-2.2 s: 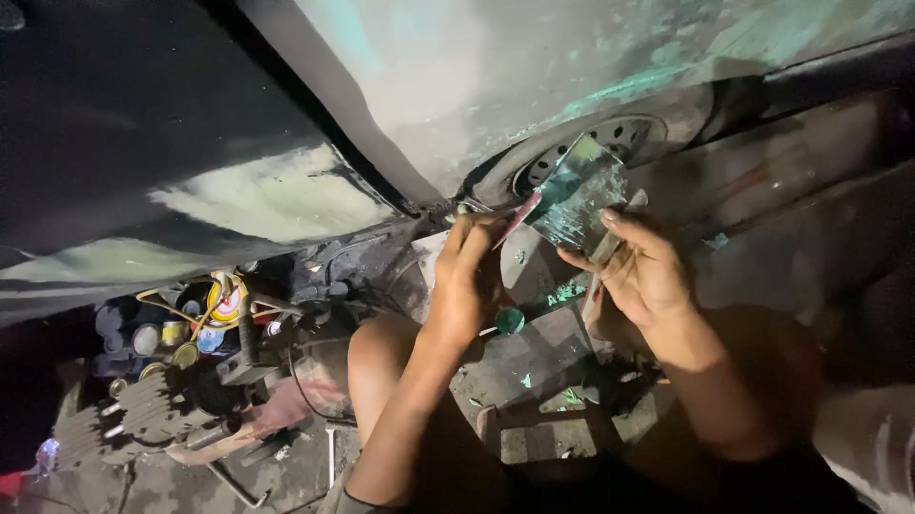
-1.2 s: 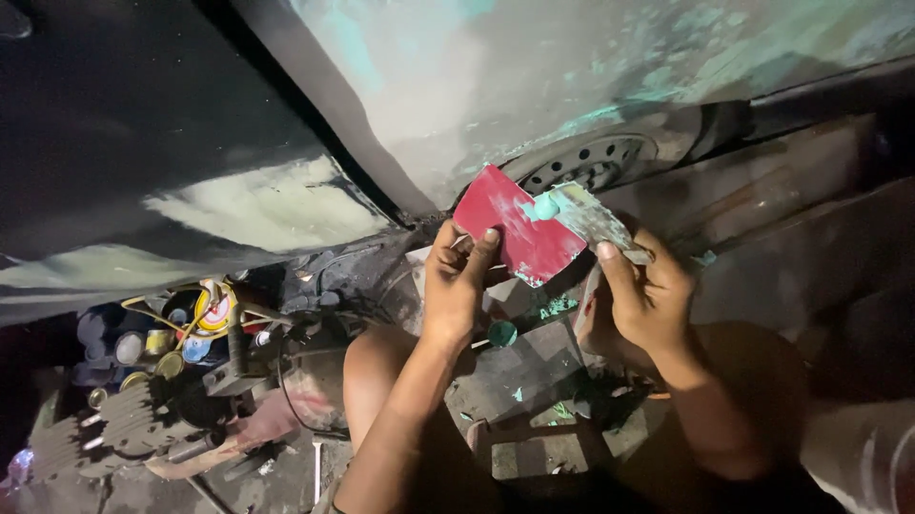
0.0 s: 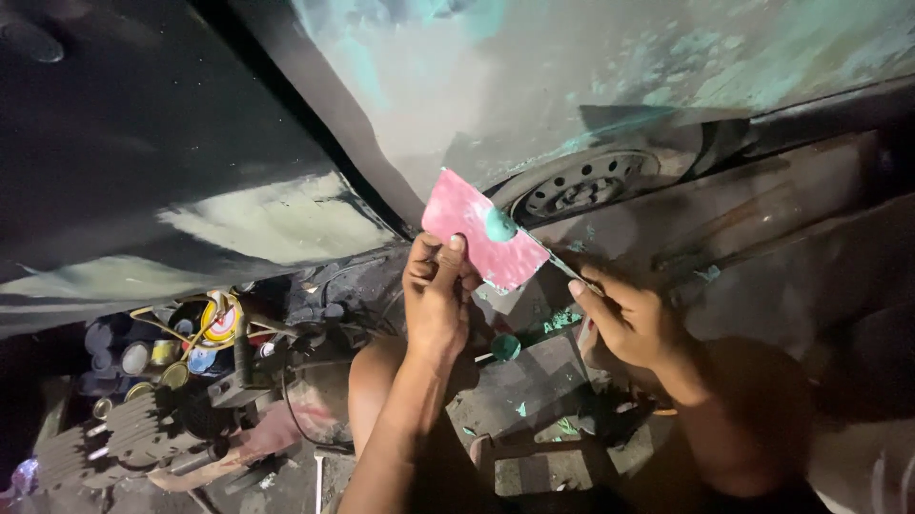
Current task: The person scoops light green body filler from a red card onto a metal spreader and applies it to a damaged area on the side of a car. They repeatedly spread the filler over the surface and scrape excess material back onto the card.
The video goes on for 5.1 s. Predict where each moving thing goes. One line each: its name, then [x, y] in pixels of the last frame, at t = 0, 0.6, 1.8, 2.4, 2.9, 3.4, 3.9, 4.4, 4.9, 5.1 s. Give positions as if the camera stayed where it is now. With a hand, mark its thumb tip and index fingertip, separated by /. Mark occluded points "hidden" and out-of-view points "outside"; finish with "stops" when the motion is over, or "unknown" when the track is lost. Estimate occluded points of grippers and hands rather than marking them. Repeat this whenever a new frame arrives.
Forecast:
red plastic card: [482, 231] [477, 231] [589, 294] [569, 279] [567, 276] [566, 272] [528, 248] [604, 294] [620, 301] [622, 301]
metal filler spreader: [555, 260] [591, 242] [659, 273] [620, 292] [615, 307] [605, 310] [584, 301] [698, 284] [702, 287] [686, 292]
left hand: [456, 239]/[453, 248] [455, 239]/[452, 252] [566, 284]/[557, 289] [547, 273]/[537, 283] [543, 268]/[537, 280] [545, 265]/[540, 279] [504, 244]/[503, 260] [576, 283]/[566, 303] [592, 292]/[582, 311] [592, 290]/[582, 310]
right hand: [583, 292]/[580, 275] [626, 227]/[619, 227] [630, 277]/[612, 286] [623, 314]/[600, 316] [616, 322]/[593, 321] [594, 266]/[571, 265] [593, 253]/[574, 251] [642, 289]/[631, 276] [648, 265]/[645, 253] [649, 257]/[653, 253]

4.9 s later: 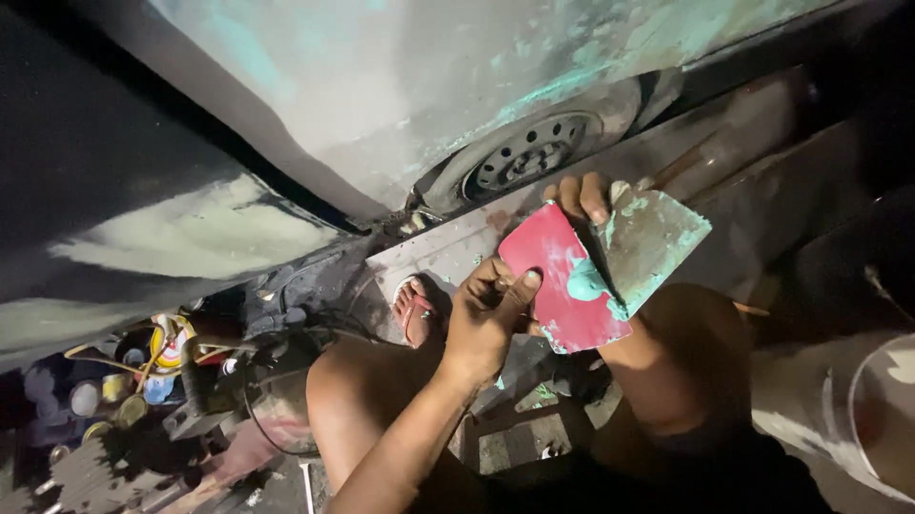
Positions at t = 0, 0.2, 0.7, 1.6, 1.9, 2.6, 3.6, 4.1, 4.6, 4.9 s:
red plastic card: [563, 280] [566, 279] [411, 221] [411, 248] [444, 248] [476, 237] [429, 234] [455, 242] [426, 241] [431, 241]
metal filler spreader: [650, 244] [636, 250] [568, 229] [506, 207] [500, 205] [514, 204] [531, 189] [488, 228] [465, 248] [482, 241]
left hand: [534, 274]/[527, 295] [534, 272]/[527, 294] [387, 240]/[390, 253] [416, 249]/[415, 256] [432, 254]/[437, 252] [448, 256]/[471, 249] [412, 254]/[403, 268] [429, 251]/[427, 255] [406, 247]/[408, 263] [422, 243]/[418, 263]
right hand: [597, 229]/[594, 217] [597, 220]/[602, 215] [606, 184]/[590, 198] [517, 222]/[527, 193] [517, 220]/[526, 199] [526, 231]/[532, 208] [547, 205]/[561, 172] [520, 244]/[511, 235] [519, 262]/[473, 271] [537, 246]/[490, 255]

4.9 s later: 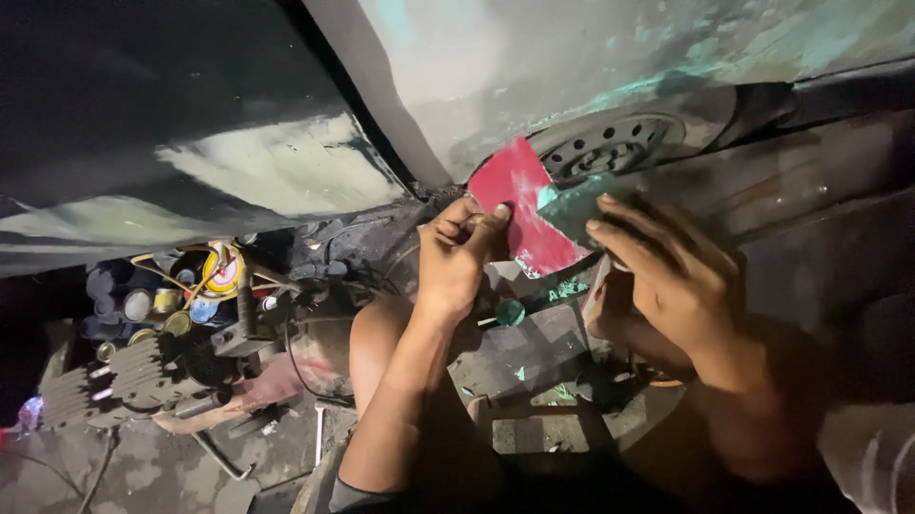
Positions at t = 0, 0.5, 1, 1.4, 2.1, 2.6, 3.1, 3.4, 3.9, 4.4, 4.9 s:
red plastic card: [520, 207] [526, 208] [535, 214] [519, 211] [509, 200] [525, 196] [502, 178] [516, 199] [538, 213] [560, 219] [559, 213]
metal filler spreader: [583, 211] [588, 224] [590, 222] [584, 228] [571, 229] [657, 182] [611, 192] [606, 196] [613, 199] [645, 179] [656, 194]
left hand: [511, 207]/[503, 226] [515, 212]/[508, 243] [518, 217]/[501, 249] [507, 208]/[499, 240] [496, 200]/[499, 224] [511, 202]/[510, 214] [487, 204]/[482, 207] [514, 215]/[511, 205] [518, 250]/[527, 241] [528, 258]/[548, 223] [533, 218]/[531, 215]
right hand: [639, 227]/[589, 226] [638, 249]/[587, 243] [637, 245]/[589, 231] [630, 252]/[582, 238] [614, 254]/[574, 248] [681, 215]/[701, 198] [625, 204]/[638, 194] [630, 216]/[639, 208] [638, 219]/[644, 223] [676, 209]/[672, 201] [679, 221]/[698, 215]

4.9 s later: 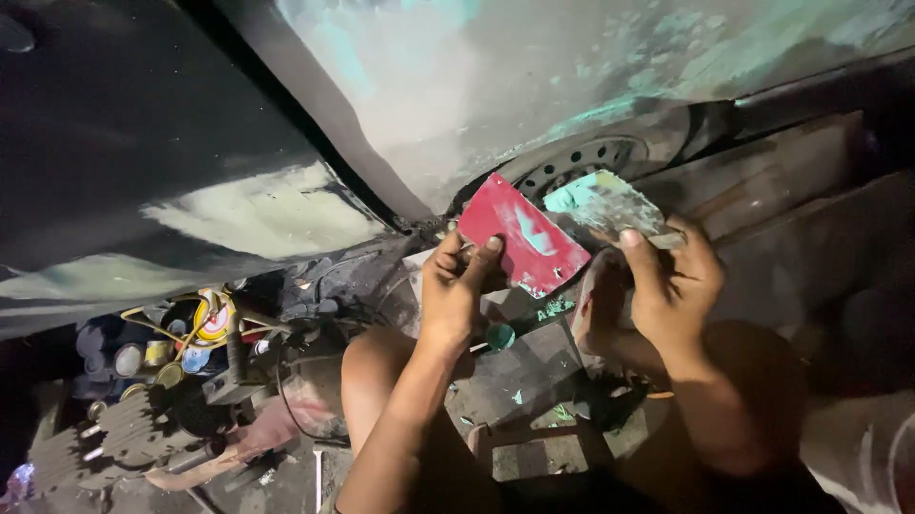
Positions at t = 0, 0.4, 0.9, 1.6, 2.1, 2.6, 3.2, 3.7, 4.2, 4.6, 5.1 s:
red plastic card: [520, 236] [511, 232] [495, 237] [460, 224] [459, 205] [530, 238] [517, 234] [467, 225] [458, 206] [470, 214] [469, 217]
metal filler spreader: [605, 211] [589, 212] [534, 235] [524, 238] [583, 211] [586, 209] [584, 220] [618, 191] outside outside outside
left hand: [497, 242]/[495, 239] [489, 240]/[487, 234] [474, 238]/[472, 240] [436, 231]/[439, 237] [446, 222]/[441, 225] [504, 264]/[523, 253] [491, 262]/[508, 242] [466, 251]/[468, 239] [442, 220]/[446, 217] [451, 225]/[457, 223] [452, 230]/[455, 224]
right hand: [629, 234]/[644, 227] [609, 236]/[620, 230] [566, 264]/[562, 260] [581, 275]/[556, 263] [598, 225]/[613, 210] [592, 233]/[603, 218] [602, 236]/[609, 222] [651, 217]/[647, 211] [869, 12]/outside outside outside

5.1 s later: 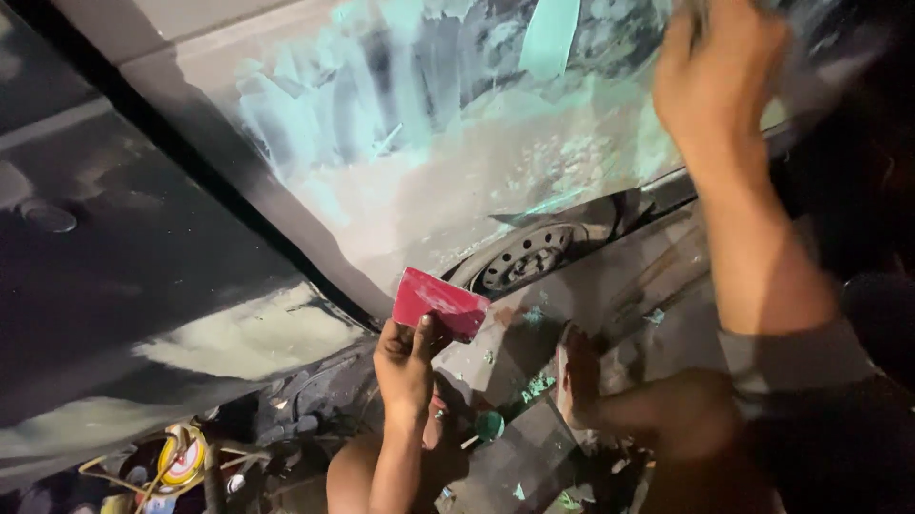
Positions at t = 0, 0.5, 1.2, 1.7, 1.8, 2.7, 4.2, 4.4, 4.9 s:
red plastic card: [439, 306] [436, 305] [442, 306] [432, 310] [427, 310] [464, 308] [419, 319] [422, 313] [427, 307]
metal filler spreader: [692, 14] [509, 85] [602, 82] [751, 41] [725, 33] [524, 152] [496, 72] [453, 171] [500, 245]
left hand: [426, 318]/[428, 313] [421, 319]/[423, 313] [427, 317]/[426, 310] [417, 320]/[418, 318] [413, 322]/[414, 315] [447, 320]/[450, 319] [403, 332]/[391, 361] [406, 325]/[408, 338] [410, 319]/[408, 324]
right hand: [686, 5]/[700, 32] [535, 143]/[519, 97] [574, 117]/[583, 87] [765, 49]/[755, 32] [731, 42]/outside [545, 187]/[533, 150] [515, 131]/[502, 89] [482, 186]/[468, 159] [522, 256]/[526, 238]

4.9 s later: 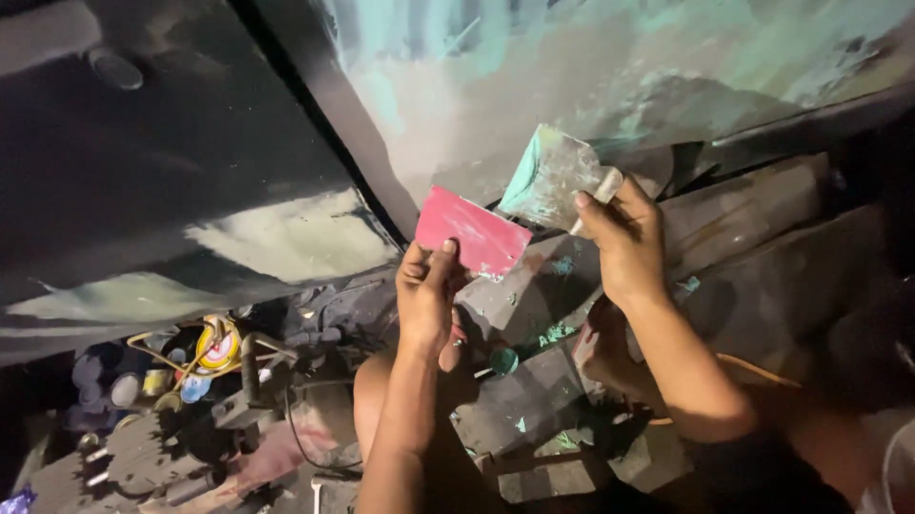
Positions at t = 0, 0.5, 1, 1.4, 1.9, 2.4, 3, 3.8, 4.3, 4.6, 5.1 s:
red plastic card: [470, 234] [468, 233] [471, 235] [472, 238] [470, 241] [459, 240] [475, 243] [526, 261] [401, 229] [410, 228] [431, 226]
metal filler spreader: [556, 180] [546, 189] [551, 191] [544, 203] [530, 229] [525, 249] [566, 248] [607, 246] [609, 308] [691, 188] [563, 166]
left hand: [452, 244]/[450, 248] [447, 243]/[447, 249] [453, 241]/[451, 246] [455, 246]/[451, 251] [451, 251]/[448, 255] [442, 249]/[439, 258] [459, 260]/[453, 268] [506, 283]/[511, 259] [394, 249]/[398, 252] [399, 245]/[404, 247] [419, 245]/[416, 252]
right hand: [578, 194]/[584, 176] [563, 199]/[571, 192] [568, 203]/[574, 199] [560, 219]/[563, 206] [546, 250]/[543, 242] [542, 269]/[541, 256] [577, 259]/[583, 247] [631, 263]/[627, 260] [620, 322]/[613, 318] [690, 202]/[708, 189] [589, 194]/[581, 162]

